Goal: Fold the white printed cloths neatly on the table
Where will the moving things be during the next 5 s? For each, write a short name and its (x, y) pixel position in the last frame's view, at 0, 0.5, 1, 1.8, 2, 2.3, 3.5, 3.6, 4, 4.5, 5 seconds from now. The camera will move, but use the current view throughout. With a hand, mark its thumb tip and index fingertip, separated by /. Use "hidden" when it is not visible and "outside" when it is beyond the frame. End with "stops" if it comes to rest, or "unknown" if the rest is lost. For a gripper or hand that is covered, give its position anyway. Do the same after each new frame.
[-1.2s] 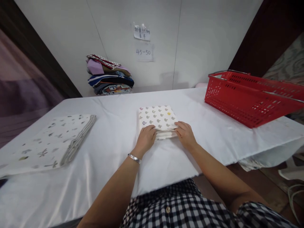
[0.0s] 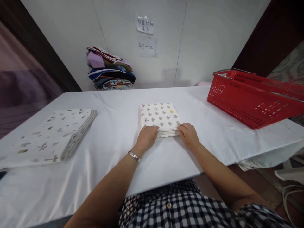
left hand: (155, 132)/(159, 130) (159, 131)/(162, 131) (165, 131)/(167, 133) (166, 129)/(166, 131) (167, 130)/(167, 131) stops
right hand: (180, 130)/(176, 128) (176, 129)/(173, 129) (176, 129)/(173, 128) (175, 129)/(170, 126) (175, 130)/(171, 129) (176, 130)/(172, 129) (176, 131)/(174, 133) stops

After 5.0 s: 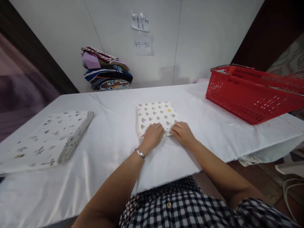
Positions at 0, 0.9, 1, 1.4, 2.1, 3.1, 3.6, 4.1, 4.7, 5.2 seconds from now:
left hand: (164, 131)/(163, 132) (162, 131)/(162, 128) (163, 132)/(162, 129) (163, 130)/(162, 131) (163, 134)/(162, 132) (163, 132)/(163, 131) (163, 132)/(163, 131) (153, 134)/(159, 131) (162, 138)/(161, 132) (162, 137)/(161, 132)
right hand: (172, 131)/(171, 130) (173, 127)/(171, 128) (173, 127)/(171, 128) (172, 131)/(169, 129) (175, 133)/(170, 130) (173, 133)/(170, 129) (177, 129)/(173, 127) (178, 129)/(174, 129) (177, 134)/(173, 130) (175, 134)/(172, 131)

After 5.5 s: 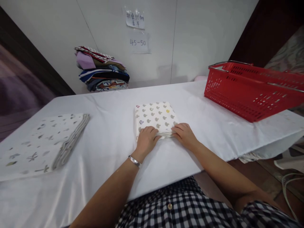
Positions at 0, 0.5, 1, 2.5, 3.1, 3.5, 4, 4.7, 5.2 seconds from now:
left hand: (160, 135)/(158, 133) (158, 134)/(158, 133) (158, 135)/(161, 129) (161, 135)/(160, 131) (158, 134)/(160, 133) (158, 134)/(160, 135) (159, 138)/(161, 133) (156, 136)/(159, 135) (148, 139)/(152, 136)

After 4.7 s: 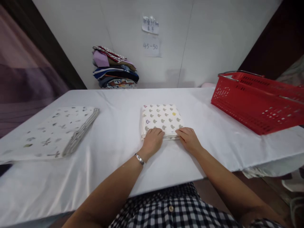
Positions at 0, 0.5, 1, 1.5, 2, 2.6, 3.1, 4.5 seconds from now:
stack of folded white cloths with grey motifs and yellow dot: (161, 122) (162, 122) (160, 122) (159, 121) (164, 121) (167, 117) stops
left hand: (162, 136)/(164, 136) (153, 138)/(157, 136) (154, 139)/(157, 137) (153, 139)/(158, 136) (157, 142)/(163, 137) (161, 145)/(167, 139) (160, 143)/(165, 142) (158, 142)/(161, 145)
right hand: (181, 135)/(175, 132) (180, 137)/(175, 133) (172, 129)/(168, 122) (169, 126)/(168, 122) (177, 119)/(180, 111) (158, 121)/(156, 115) (160, 120)/(159, 117) (169, 136)/(160, 131)

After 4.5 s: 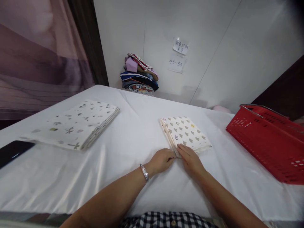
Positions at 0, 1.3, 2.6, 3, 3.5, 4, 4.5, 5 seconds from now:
left hand: (172, 159)/(175, 162) (165, 122)/(167, 124) (165, 121)/(166, 123) (163, 124)/(165, 125) (165, 127)/(170, 129) (167, 128)/(168, 130) (168, 132)/(172, 133) (169, 132)/(170, 133)
right hand: (184, 155)/(175, 148) (183, 154)/(179, 147) (185, 153)/(182, 145) (183, 154)/(178, 148) stops

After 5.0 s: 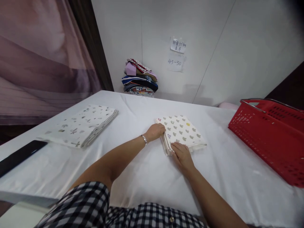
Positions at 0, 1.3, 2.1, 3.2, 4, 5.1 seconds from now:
stack of folded white cloths with grey motifs and yellow dot: (180, 134) (180, 134) (181, 133) (179, 132) (176, 127) (166, 131)
left hand: (163, 131)/(164, 133) (166, 141)/(171, 139) (160, 125)/(165, 122) (162, 117)/(161, 110) (171, 145)/(178, 140) (152, 148)/(163, 143)
right hand: (173, 153)/(170, 146) (174, 154)/(169, 147) (173, 155)/(166, 150) (172, 157)/(166, 148) (200, 137)/(197, 136) (191, 141)/(189, 139)

